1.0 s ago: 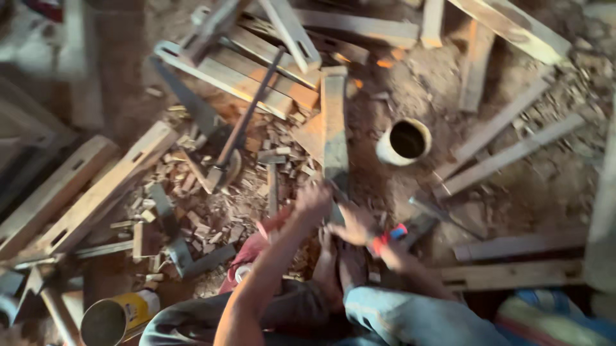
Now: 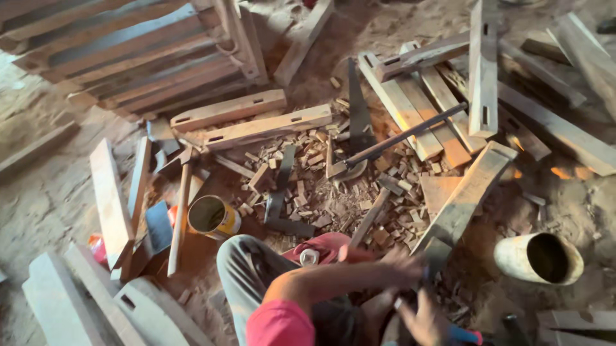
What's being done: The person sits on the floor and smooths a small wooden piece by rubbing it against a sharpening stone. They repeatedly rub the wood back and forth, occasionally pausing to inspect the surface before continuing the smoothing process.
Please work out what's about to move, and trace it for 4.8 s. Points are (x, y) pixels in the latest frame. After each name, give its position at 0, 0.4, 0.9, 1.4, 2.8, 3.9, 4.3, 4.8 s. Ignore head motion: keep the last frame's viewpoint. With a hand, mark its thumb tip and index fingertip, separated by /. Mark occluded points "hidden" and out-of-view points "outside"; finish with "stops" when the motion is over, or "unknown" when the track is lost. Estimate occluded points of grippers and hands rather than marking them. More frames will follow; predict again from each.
small flat dark piece: (414, 290) (422, 277) (421, 280) (409, 295) hidden hidden hidden hidden
left hand: (412, 280)/(420, 272) (416, 267)/(424, 261) (429, 280)/(442, 278) (403, 283)/(413, 274) (407, 265)/(417, 257) (415, 268)/(426, 260) (413, 273)/(425, 265) (403, 261)/(414, 251)
right hand: (401, 291)/(425, 264) (402, 292)/(424, 281) (396, 292)/(424, 270) (389, 298)/(412, 287) (385, 327)/(403, 306) (392, 296)/(413, 276) (399, 327)/(423, 308) (390, 334)/(416, 312)

